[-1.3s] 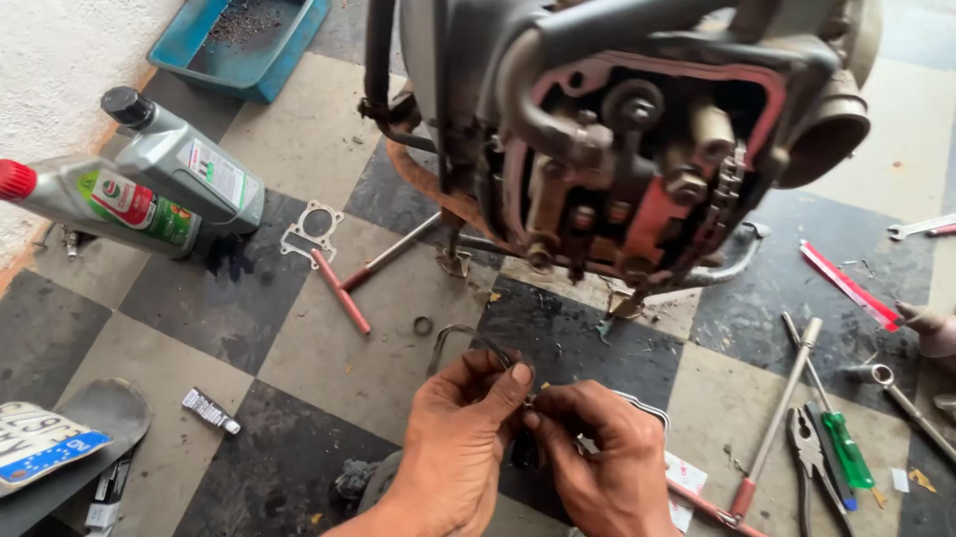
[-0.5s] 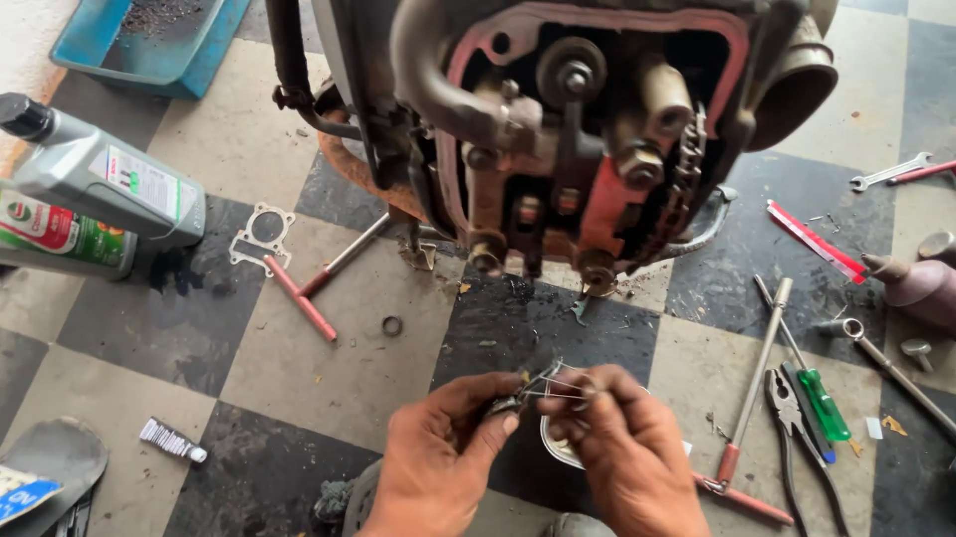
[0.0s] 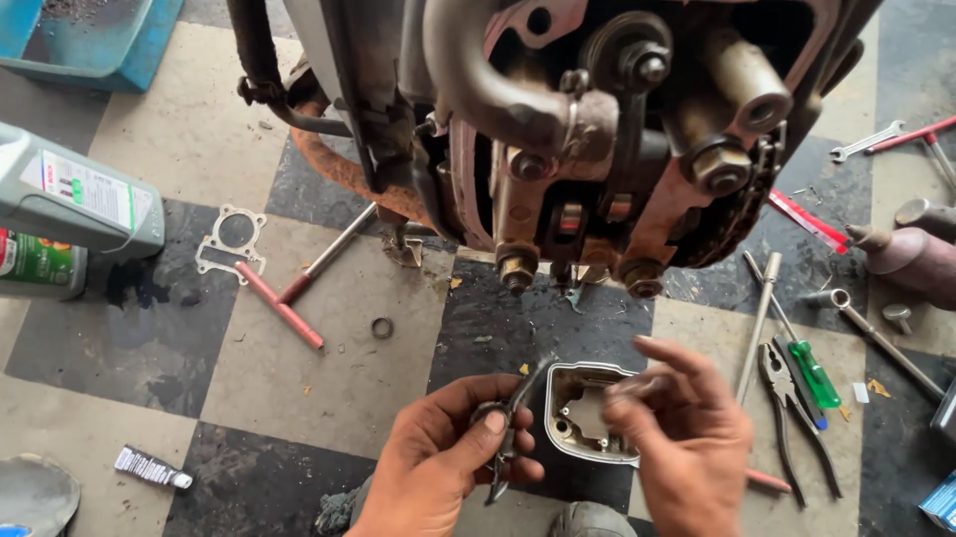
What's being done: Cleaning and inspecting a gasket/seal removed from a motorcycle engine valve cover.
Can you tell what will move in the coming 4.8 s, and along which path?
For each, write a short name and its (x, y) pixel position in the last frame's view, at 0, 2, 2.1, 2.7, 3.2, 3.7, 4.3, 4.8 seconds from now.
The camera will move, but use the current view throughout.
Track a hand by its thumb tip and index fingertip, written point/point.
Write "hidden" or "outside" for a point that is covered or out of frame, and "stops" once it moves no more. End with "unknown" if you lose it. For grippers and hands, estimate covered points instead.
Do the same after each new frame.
black rubber valve cover gasket: (508, 421) (476, 412) (471, 410) (454, 405) (476, 417) (494, 428) (472, 427) (466, 424)
left hand: (499, 412)/(514, 385) (500, 399)/(498, 377) (493, 396)/(491, 372) (481, 399)/(463, 360) (497, 437)/(481, 361) (505, 444)/(491, 360) (444, 381)/(480, 379) (441, 386)/(476, 372)

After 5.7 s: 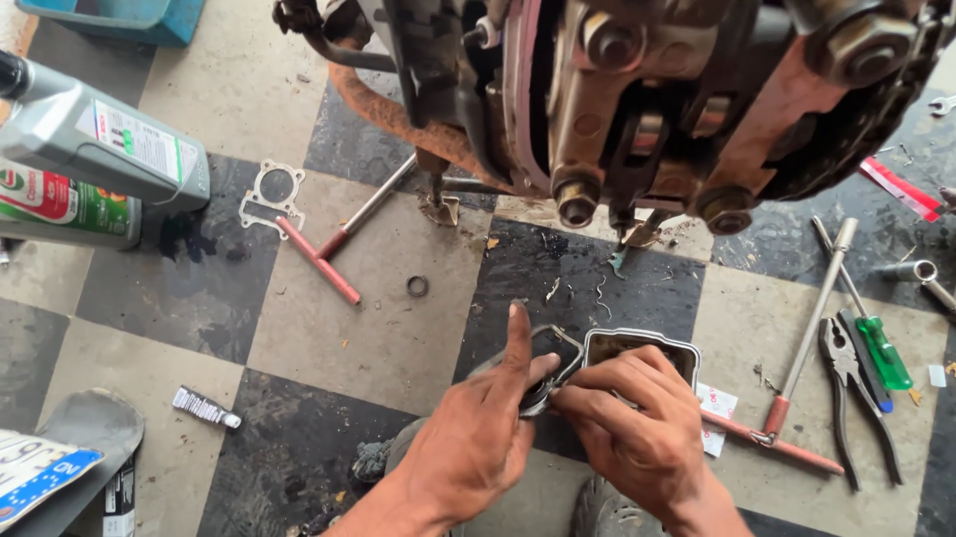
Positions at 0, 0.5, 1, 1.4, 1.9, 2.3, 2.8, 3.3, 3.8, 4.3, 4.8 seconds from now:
black rubber valve cover gasket: (538, 376) (531, 375) (503, 355) (514, 364) (527, 369) (527, 373) (544, 370) (549, 370) (517, 353) (509, 346) (507, 350)
left hand: (524, 422)/(502, 300) (530, 403)/(527, 337) (515, 375)/(521, 316) (534, 390)/(537, 326) (564, 405)/(569, 348) (571, 401)/(566, 349) (530, 361)/(535, 320) (527, 358)/(535, 330) (493, 336)/(505, 315) stops
right hand: (572, 401)/(563, 388) (562, 430)/(558, 416) (583, 384)/(573, 358) (561, 394)/(557, 376) (582, 393)/(580, 387) (619, 383)/(618, 372) (624, 408)/(604, 389) (575, 398)/(586, 386) (610, 386)/(606, 381) (591, 387)/(583, 354) (535, 418)/(535, 411)

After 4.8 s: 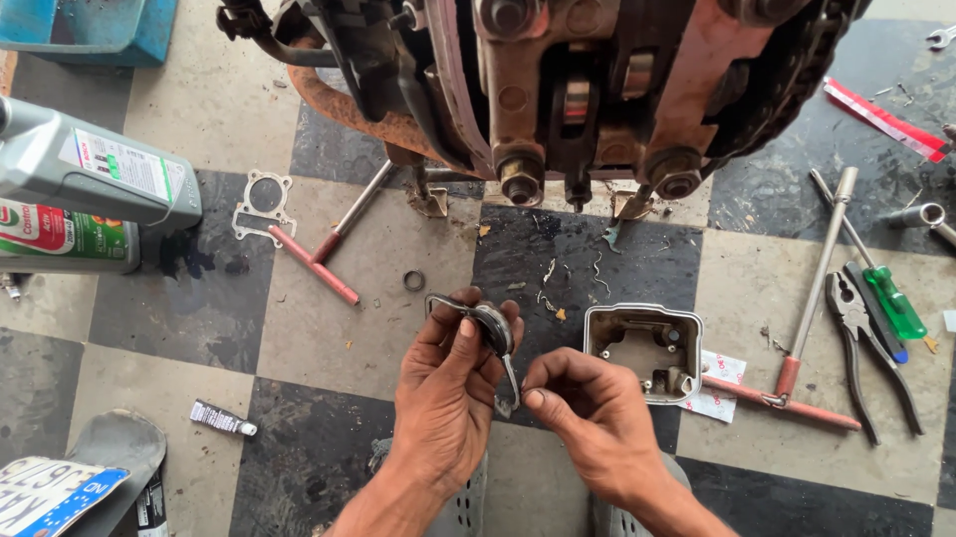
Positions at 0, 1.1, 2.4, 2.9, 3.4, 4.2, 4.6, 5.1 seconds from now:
black rubber valve cover gasket: (488, 334) (472, 326) (485, 311) (495, 317) (483, 340) (496, 313) (502, 326) (487, 319)
left hand: (468, 321)/(478, 299) (440, 314)/(466, 290) (495, 352)/(476, 290) (523, 373)/(481, 292) (515, 374)/(487, 299) (504, 371)/(469, 276) (507, 370)/(474, 280) (499, 366)/(455, 271)
right hand: (524, 400)/(524, 394) (509, 394)/(515, 383) (543, 383)/(546, 365) (551, 372)/(550, 356) (546, 383)/(548, 387) (648, 350)/(676, 336) (542, 384)/(539, 383) (552, 372)/(561, 372)

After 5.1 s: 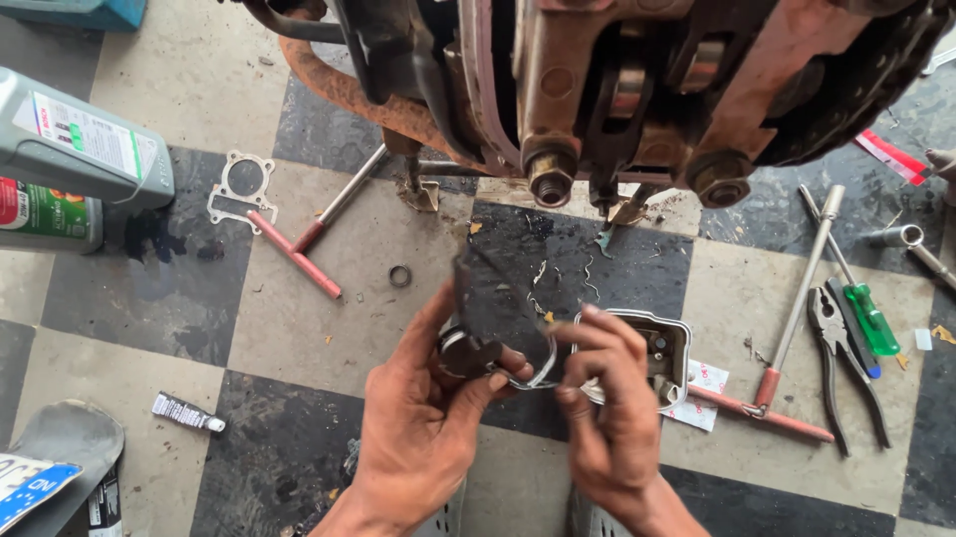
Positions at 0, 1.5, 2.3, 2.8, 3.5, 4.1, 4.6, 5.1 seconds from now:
black rubber valve cover gasket: (490, 325) (506, 337) (527, 372) (522, 367) (549, 361) (548, 387) (538, 359) (561, 340)
left hand: (501, 375)/(457, 273) (525, 391)/(509, 352) (528, 399)/(540, 362) (513, 396)/(527, 353) (550, 417)/(551, 363) (542, 421)/(543, 362) (513, 372)/(533, 335) (551, 398)/(555, 350)
right hand: (553, 381)/(564, 382) (531, 395)/(527, 370) (548, 405)/(553, 389) (652, 362)/(611, 352) (564, 400)/(569, 377) (560, 401)/(573, 398) (752, 315)/(727, 308) (577, 377)/(604, 361)

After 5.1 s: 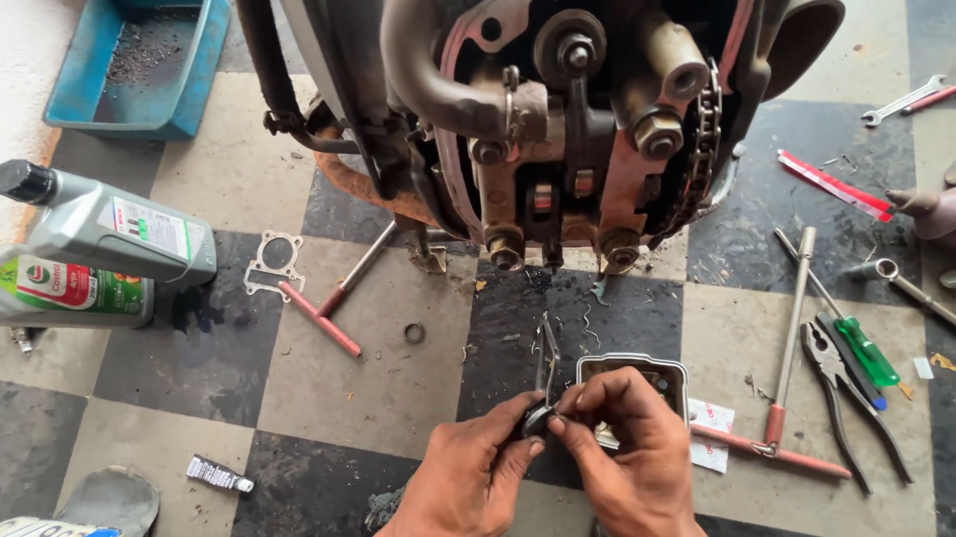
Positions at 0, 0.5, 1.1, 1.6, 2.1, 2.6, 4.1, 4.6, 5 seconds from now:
black rubber valve cover gasket: (541, 391) (504, 398) (471, 401) (492, 401) (538, 432) (528, 405) (535, 446) (514, 435) (508, 446)
left hand: (532, 443)/(536, 400) (484, 402)/(511, 392) (422, 387)/(477, 377) (400, 375)/(439, 359) (503, 444)/(501, 410) (527, 456)/(525, 436) (523, 464)/(535, 449) (497, 447)/(510, 435) (517, 434)/(527, 456)
right hand: (558, 425)/(578, 409) (641, 421)/(655, 395) (620, 396)/(567, 366) (548, 475)/(529, 444) (539, 465)/(521, 442) (555, 449)/(550, 427) (665, 367)/(657, 364) (541, 435)/(544, 402) (536, 436)/(525, 425)

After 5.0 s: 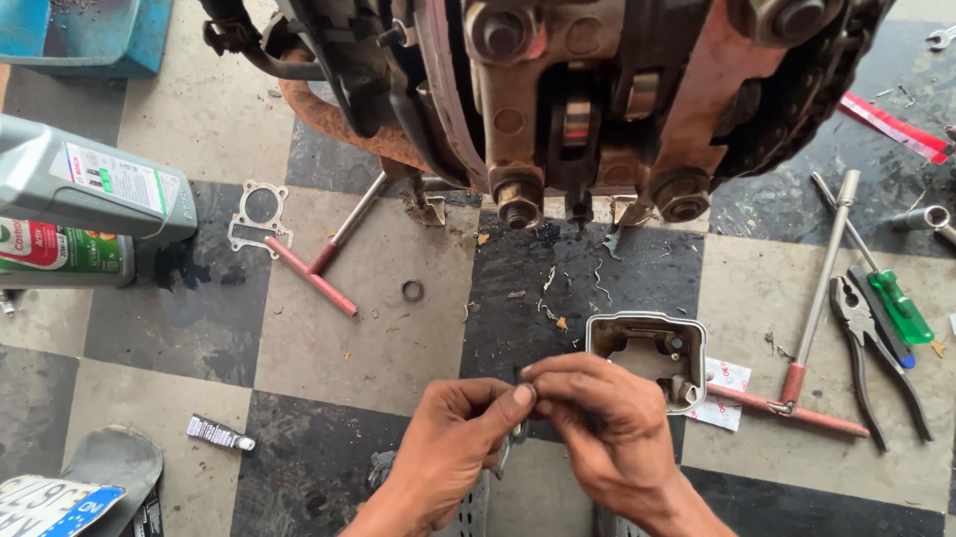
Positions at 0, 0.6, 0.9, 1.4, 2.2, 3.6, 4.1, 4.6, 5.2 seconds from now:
black rubber valve cover gasket: (517, 409) (542, 399) (533, 387) (533, 391) (502, 387) (483, 421) (501, 395) (504, 392) (491, 386)
left hand: (526, 395)/(537, 417) (516, 399)/(529, 415) (480, 388)/(500, 403) (474, 381)/(498, 413) (472, 369)/(506, 390) (417, 378)/(485, 383) (480, 408)/(502, 411) (475, 400)/(503, 409) (504, 414)/(509, 401)
right hand: (549, 398)/(535, 386) (715, 295)/(703, 296) (732, 297)/(740, 297) (565, 368)/(570, 351) (725, 288)/(700, 332) (542, 361)/(536, 360) (601, 326)/(585, 334) (553, 387)/(567, 371) (525, 398)/(543, 344)

